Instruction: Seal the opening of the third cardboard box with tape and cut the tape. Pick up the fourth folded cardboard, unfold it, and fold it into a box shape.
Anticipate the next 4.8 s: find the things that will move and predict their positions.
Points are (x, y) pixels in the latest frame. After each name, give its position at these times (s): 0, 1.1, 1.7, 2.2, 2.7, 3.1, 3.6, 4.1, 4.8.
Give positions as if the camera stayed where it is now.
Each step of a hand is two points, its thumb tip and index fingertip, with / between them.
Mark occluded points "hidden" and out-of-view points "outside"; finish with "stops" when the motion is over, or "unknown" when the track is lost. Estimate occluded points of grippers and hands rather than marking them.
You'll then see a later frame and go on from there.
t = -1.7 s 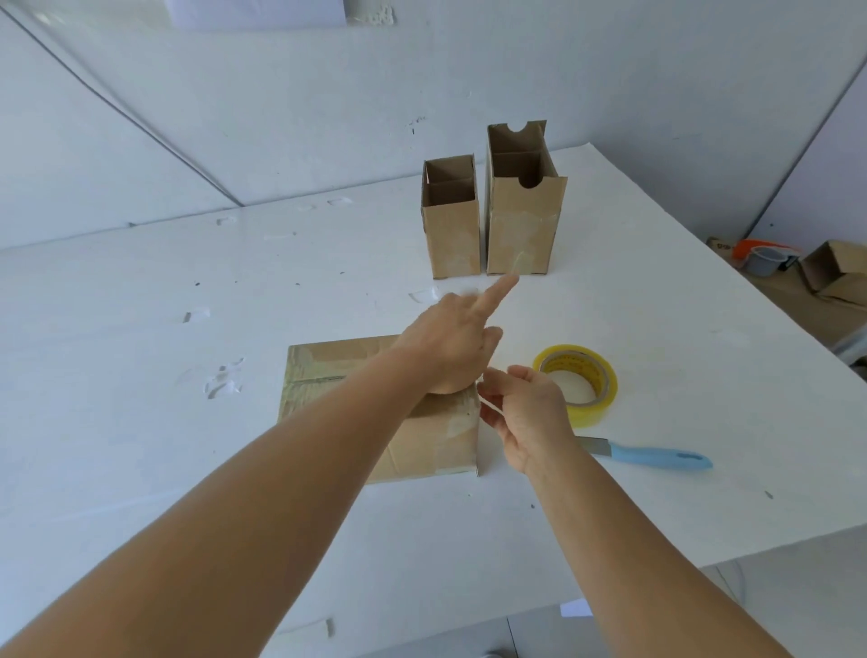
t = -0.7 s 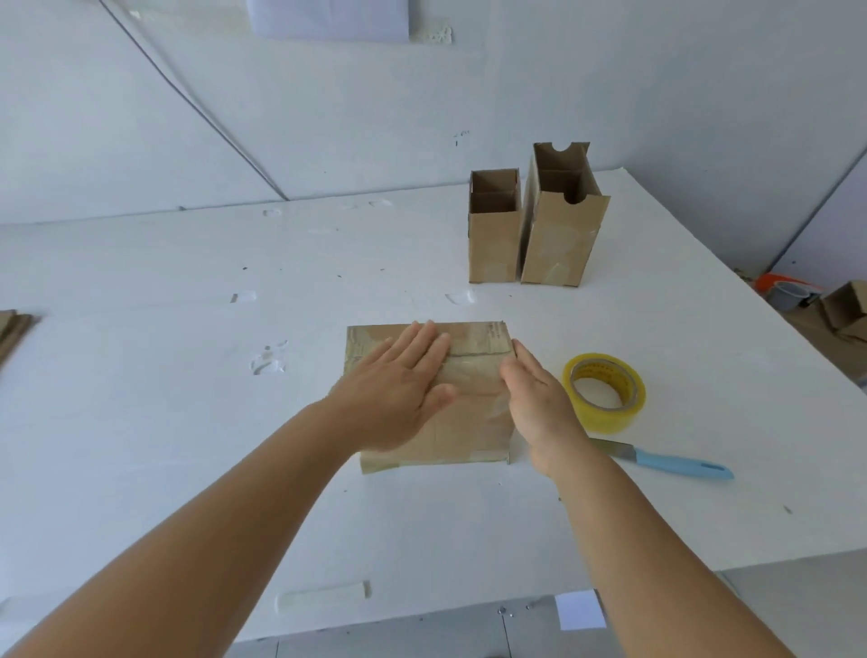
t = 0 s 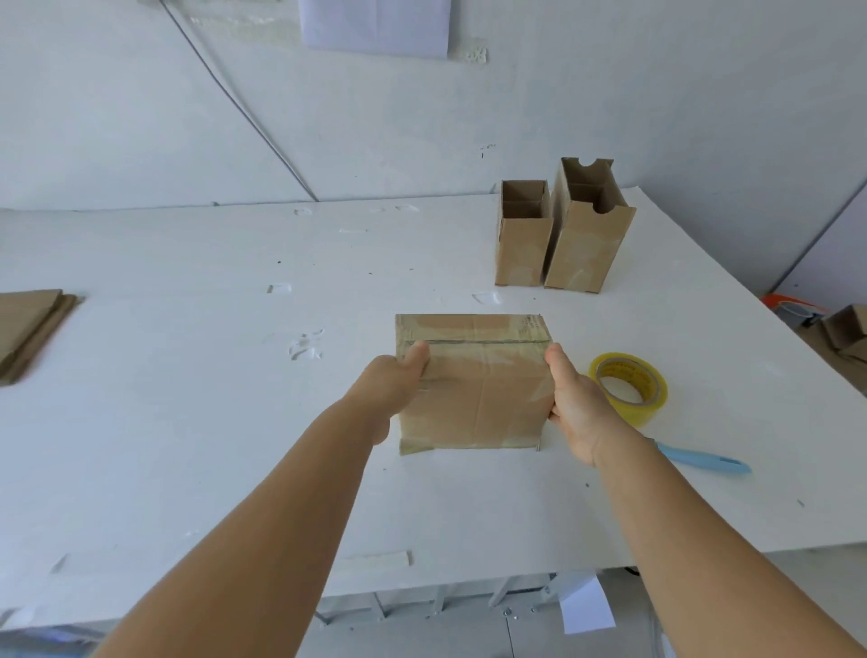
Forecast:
brown cardboard box: (474, 383) (417, 348) (450, 281) (459, 237) (463, 230) stops
left hand: (428, 337)/(425, 370) (409, 408)/(374, 336) (421, 311)/(421, 289) (436, 263)/(447, 265) (450, 253)/(450, 254) (427, 314)/(419, 286) (230, 409)/(216, 368) outside outside
right hand: (550, 338)/(525, 368) (424, 356)/(431, 335) (472, 312)/(477, 299) (477, 278)/(489, 260) (477, 273)/(498, 252) (449, 319)/(457, 287) (272, 409)/(281, 358) (5, 477)/(27, 410) outside

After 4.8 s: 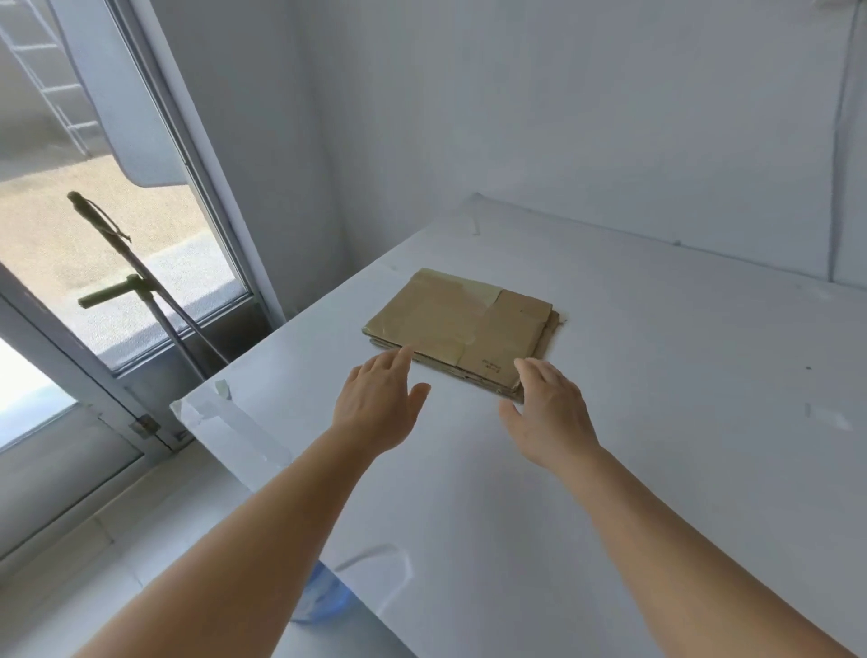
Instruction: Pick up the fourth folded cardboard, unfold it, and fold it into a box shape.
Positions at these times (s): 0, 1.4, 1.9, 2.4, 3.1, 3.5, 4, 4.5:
foldable brown cardboard box: (461, 326) (510, 333) (694, 454) outside outside outside outside outside
left hand: (425, 376)/(407, 336) (419, 327)/(415, 295) (593, 474)/(575, 392) outside unknown
right hand: (505, 393)/(520, 354) (511, 363)/(563, 348) (774, 577)/outside unknown

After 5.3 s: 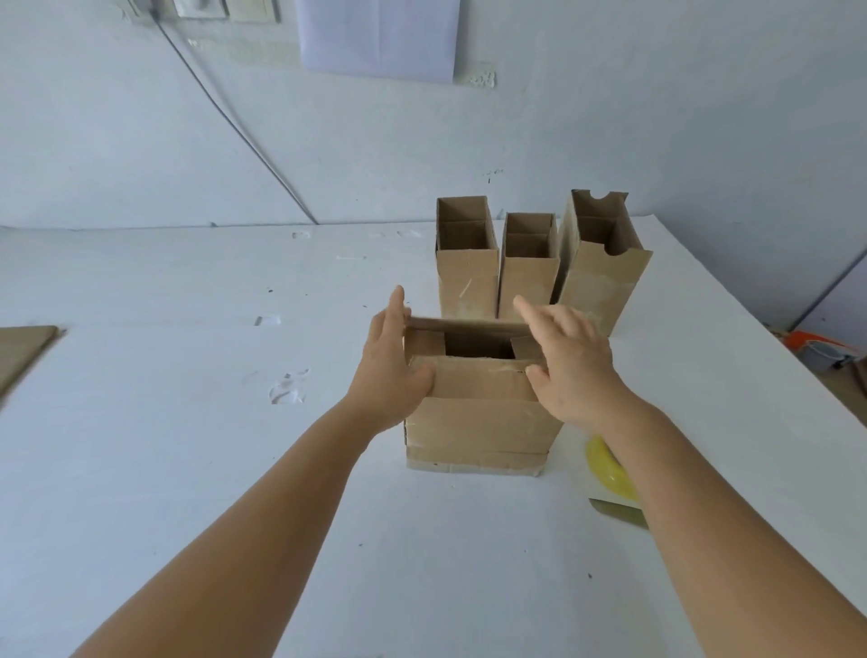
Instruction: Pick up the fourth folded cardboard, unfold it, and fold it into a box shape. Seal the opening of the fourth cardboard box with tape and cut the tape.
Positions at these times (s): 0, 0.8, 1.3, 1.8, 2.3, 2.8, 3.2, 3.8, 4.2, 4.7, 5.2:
yellow tape roll: (612, 465) (612, 465) (632, 454) (631, 349) (537, 307) (529, 312) (530, 314) (510, 317) (501, 315) (485, 310) (491, 309)
left hand: (423, 360)/(403, 289) (512, 397)/(507, 342) (514, 400)/(508, 343) (518, 397)/(507, 343) (483, 370)/(474, 314) (461, 342)/(452, 323) (474, 357)/(488, 346) (452, 326)/(452, 341) (431, 328)/(430, 341) (393, 329)/(395, 338) (349, 325)/(351, 333)
right hand: (530, 357)/(516, 296) (571, 382)/(568, 355) (638, 487)/(612, 445) (629, 381)/(615, 352) (514, 338)/(521, 295) (482, 347)/(498, 311) (481, 345)/(495, 316) (478, 362)/(487, 342) (520, 335)/(531, 325) (506, 305)/(510, 294) (508, 292)/(511, 287)

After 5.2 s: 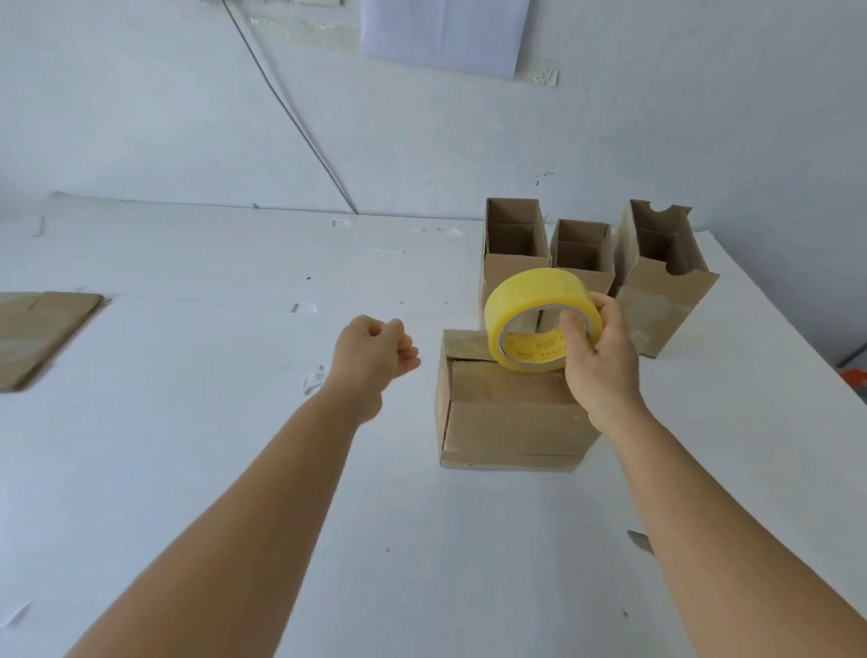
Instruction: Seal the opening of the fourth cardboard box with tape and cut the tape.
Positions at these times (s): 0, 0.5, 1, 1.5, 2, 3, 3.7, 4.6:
foldable brown cardboard box: (516, 403) (516, 403) (516, 403) (517, 406) (509, 420) (516, 420) (518, 420) (499, 418)
yellow tape roll: (542, 320) (544, 322) (541, 326) (540, 325) (523, 338) (671, 397) (646, 419) (644, 420)
left hand: (396, 324)/(398, 333) (410, 363)/(411, 373) (434, 372)/(430, 397) (497, 413)/(455, 367) (482, 431)/(456, 327) (474, 429)/(463, 325) (534, 430)/(518, 352) (615, 386)/(609, 352)
right hand: (568, 306)/(570, 300) (568, 304)/(569, 302) (565, 310)/(568, 305) (566, 310)/(568, 306) (538, 327)/(552, 330) (655, 379)/(632, 342) (625, 403)/(611, 365) (673, 381)/(646, 391)

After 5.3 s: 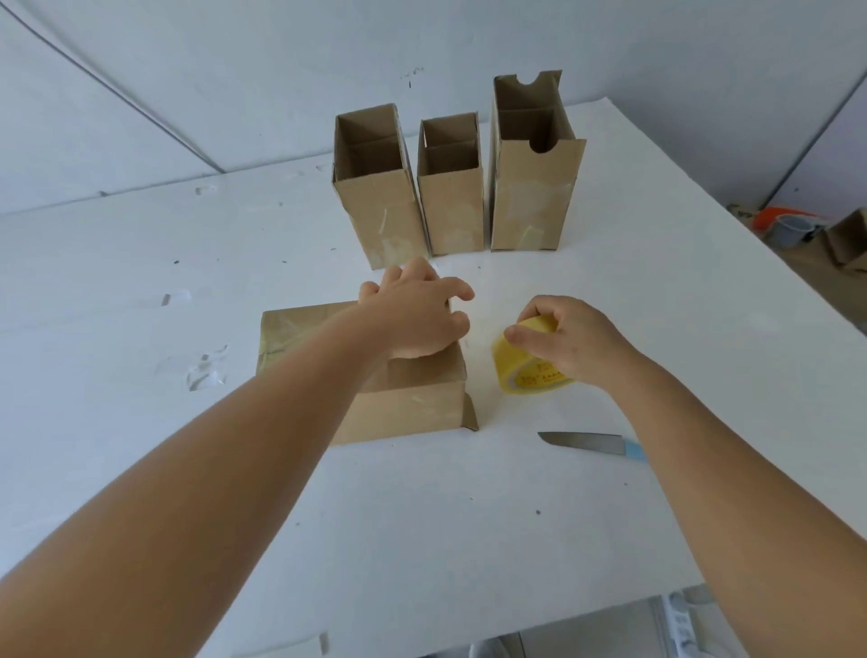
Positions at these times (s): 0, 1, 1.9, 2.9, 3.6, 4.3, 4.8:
foldable brown cardboard box: (373, 376) (386, 424) (379, 421) (382, 419) (382, 415) (374, 412) (374, 413)
yellow tape roll: (531, 357) (503, 363) (496, 375) (493, 365) (489, 359) (558, 363) (619, 359)
blue-handled knife: (607, 444) (630, 449) (531, 395) (587, 393) (580, 464) stops
left hand: (461, 310)/(475, 288) (483, 356)/(514, 346) (489, 338)/(509, 317) (489, 325)/(512, 285) (493, 327)/(512, 285) (483, 314)/(507, 270) (446, 296)/(500, 267)
right hand: (504, 327)/(516, 331) (603, 443)/(586, 412) (538, 377)/(558, 401) (596, 396)/(586, 394) (501, 336)/(501, 340) (582, 335)/(560, 332) (598, 378)/(569, 341)

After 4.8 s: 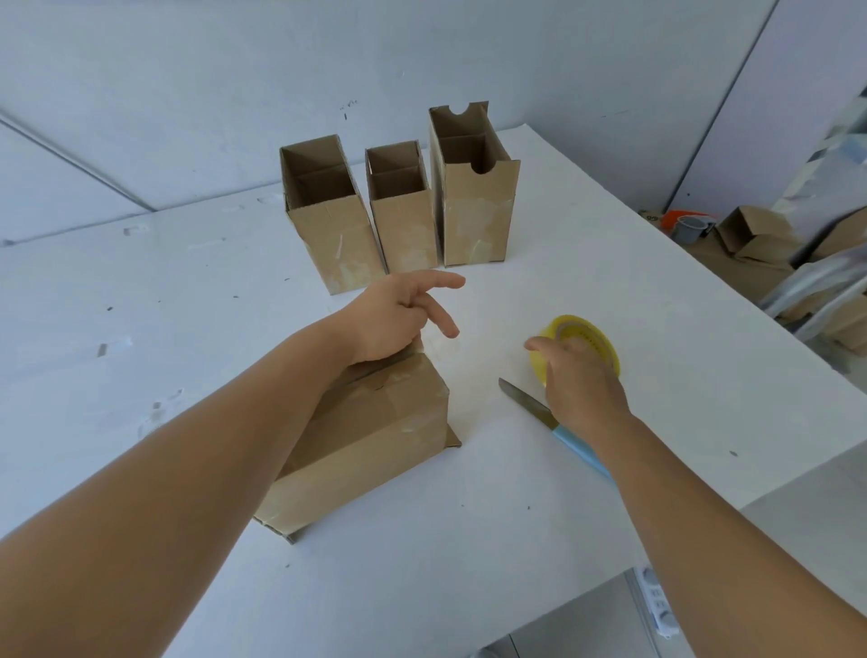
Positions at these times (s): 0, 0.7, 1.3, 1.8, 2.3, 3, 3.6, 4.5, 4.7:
foldable brown cardboard box: (359, 434) (357, 437) (346, 434) (342, 430) (339, 427) (351, 428) (251, 358) (77, 304) (136, 286)
yellow tape roll: (576, 351) (564, 370) stops
left hand: (416, 312)/(463, 279) (408, 323)/(465, 266) (412, 448)/(388, 327) (412, 435)/(382, 316) (410, 431)/(379, 319) (265, 433)/(249, 403) (132, 389)/(128, 320) (124, 391)/(26, 306) (146, 377)/(74, 302)
right hand: (559, 372)/(529, 341) (428, 345)/(432, 362) (423, 366)/(429, 377) (414, 349)/(403, 322) (406, 361)/(385, 379) (425, 369)/(419, 383) (389, 299)/(363, 318) (109, 320)/(143, 303) (200, 339)/(191, 274)

